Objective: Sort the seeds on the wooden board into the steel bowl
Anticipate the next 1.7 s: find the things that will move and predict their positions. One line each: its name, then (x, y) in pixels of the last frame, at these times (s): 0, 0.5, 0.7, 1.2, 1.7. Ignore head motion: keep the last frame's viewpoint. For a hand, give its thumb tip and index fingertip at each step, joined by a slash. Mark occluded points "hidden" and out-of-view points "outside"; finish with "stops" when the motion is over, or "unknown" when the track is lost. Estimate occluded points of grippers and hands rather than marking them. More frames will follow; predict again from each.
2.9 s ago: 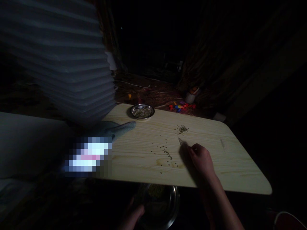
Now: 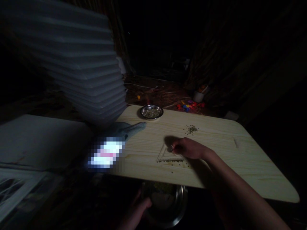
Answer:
large steel bowl: (164, 203) (167, 203) (167, 203) (158, 201) (154, 202)
clear plastic triangle ruler: (167, 154) (192, 155) (184, 161) (173, 160) (155, 158)
pile of green seeds: (173, 162) (174, 164) (174, 164) (174, 164) (160, 171)
left hand: (148, 200)/(149, 186) (154, 200)/(155, 188) (153, 203)/(154, 188) (145, 201)/(147, 186) (139, 203)/(142, 190)
right hand: (174, 152)/(173, 154) (198, 157)/(202, 163) (190, 162)/(193, 168) (181, 162)/(184, 170) (163, 156)/(165, 162)

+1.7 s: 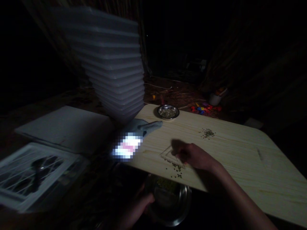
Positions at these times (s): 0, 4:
clear plastic triangle ruler: (171, 156) (207, 150)
pile of green seeds: (208, 134) (200, 141)
right hand: (179, 156)/(181, 161) (214, 155)/(212, 155)

